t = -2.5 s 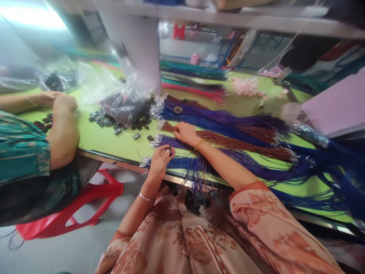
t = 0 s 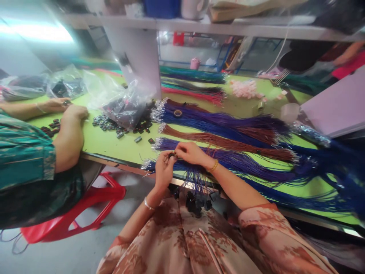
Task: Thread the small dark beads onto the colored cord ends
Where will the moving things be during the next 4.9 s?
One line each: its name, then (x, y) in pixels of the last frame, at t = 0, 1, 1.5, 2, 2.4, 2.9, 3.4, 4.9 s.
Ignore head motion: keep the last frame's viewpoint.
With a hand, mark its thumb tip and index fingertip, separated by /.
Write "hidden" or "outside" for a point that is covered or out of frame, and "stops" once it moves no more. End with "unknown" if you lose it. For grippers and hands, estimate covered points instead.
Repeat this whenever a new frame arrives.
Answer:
small black connector: (151, 141) (147, 143) (141, 146) (161, 153) (164, 153) stops
left hand: (177, 159)/(175, 155) (147, 144)/(149, 141) (142, 149)/(139, 142) (160, 155)/(158, 148) (164, 155)/(161, 149) (167, 158)/(162, 152) (168, 157)/(164, 152) (166, 155)/(163, 151)
right hand: (177, 150)/(177, 154) (174, 154)/(173, 155) (174, 151)/(172, 151) (169, 153)/(170, 155) (170, 155)/(173, 159) (169, 157)/(172, 161) (171, 155)/(172, 158) unknown

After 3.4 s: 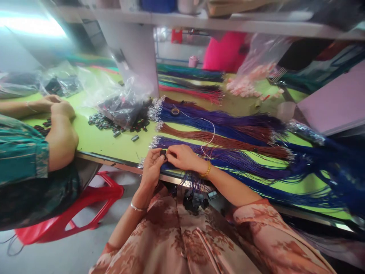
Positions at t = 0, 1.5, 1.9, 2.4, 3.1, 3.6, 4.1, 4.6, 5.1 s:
small black connector: (163, 153) (163, 152) (164, 152) (164, 152) (164, 155) (167, 163) (161, 149) (165, 156) (171, 158)
white tie wire: (212, 124) hidden hidden outside (310, 141) (265, 137) stops
left hand: (166, 155)/(161, 150) (164, 153)/(161, 150) (165, 153)/(161, 149) (165, 153)/(161, 149) (164, 156)/(162, 150) (167, 166)/(165, 159) (165, 152)/(161, 146) (168, 161)/(165, 154) (171, 162)/(175, 155)

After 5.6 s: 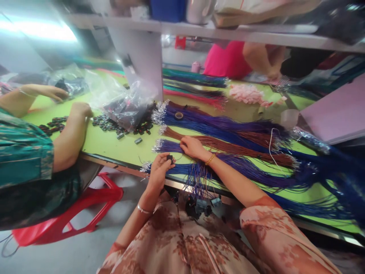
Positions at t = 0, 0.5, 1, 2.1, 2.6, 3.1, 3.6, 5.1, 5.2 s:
brown wire: (225, 146) (224, 147) (219, 147) (217, 148) hidden hidden hidden hidden hidden
brown wire: hidden hidden hidden hidden (227, 146) (226, 146) (225, 146) (217, 147) (218, 148)
right hand: (182, 145)/(182, 146) (168, 140)/(167, 141) (172, 156)/(172, 158) (173, 161)/(174, 163) (176, 137)/(176, 138) (175, 136)/(175, 135) (168, 133)/(167, 135) (175, 158)/(177, 161) (177, 157)/(178, 159)

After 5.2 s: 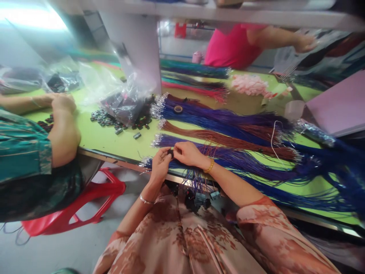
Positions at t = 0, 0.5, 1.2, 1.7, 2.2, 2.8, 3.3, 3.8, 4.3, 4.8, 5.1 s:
small black connector: (137, 135) (137, 135) (133, 135) (138, 144) (161, 150) (161, 153) (161, 155) (162, 154) (161, 155) (164, 151) (164, 152)
left hand: (172, 155)/(171, 149) (220, 211)/(227, 206) (138, 142)/(136, 137) (137, 144)/(133, 141) (160, 153)/(157, 148) (159, 154)/(160, 147) (162, 154)/(160, 150) (163, 153)/(161, 151) (161, 154)/(159, 151) (166, 152)/(164, 147) (166, 153)/(164, 148)
right hand: (175, 152)/(177, 154) (166, 158)/(167, 158) (166, 153)/(165, 154) (165, 155)/(165, 156) (168, 155)/(169, 156) (168, 156)/(170, 157) (166, 156)/(168, 159) (167, 157)/(168, 160) (177, 140)/(176, 139) stops

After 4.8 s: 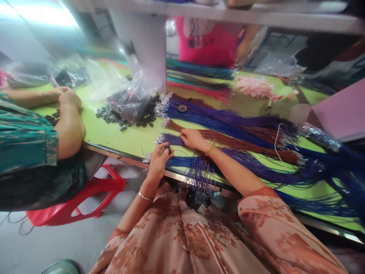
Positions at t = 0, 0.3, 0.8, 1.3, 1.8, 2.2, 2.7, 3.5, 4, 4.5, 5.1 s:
brown wire: (230, 142) (229, 142) (225, 143) (220, 145) (219, 145) (220, 144) hidden hidden hidden hidden hidden
brown wire: hidden hidden hidden hidden hidden hidden (230, 141) (231, 140) (229, 140) (224, 139) (222, 141)
right hand: (182, 137)/(182, 138) (180, 136)/(180, 137) (170, 142)/(170, 143) (175, 152)/(179, 155) (174, 153)/(176, 155) (173, 153)/(173, 154) (181, 128)/(182, 128) (186, 125)/(188, 126) (170, 126)/(170, 128) (179, 148)/(181, 149) (178, 149)/(179, 149)

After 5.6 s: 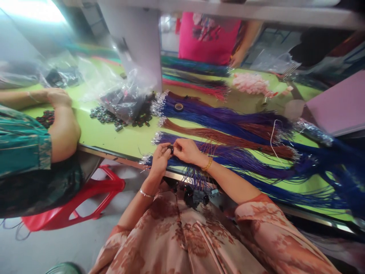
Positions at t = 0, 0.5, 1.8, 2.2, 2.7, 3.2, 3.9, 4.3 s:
small black connector: (119, 128) (119, 128) (143, 148) (158, 151) (161, 153) stops
left hand: (172, 149)/(169, 145) (218, 206)/(226, 199) (142, 150)/(139, 143) (158, 151)/(158, 145) (161, 152)/(162, 145) (162, 150)/(162, 144) (163, 151)/(162, 146) (164, 152)/(162, 147)
right hand: (176, 149)/(175, 150) (169, 156)/(169, 155) (165, 154)/(166, 155) stops

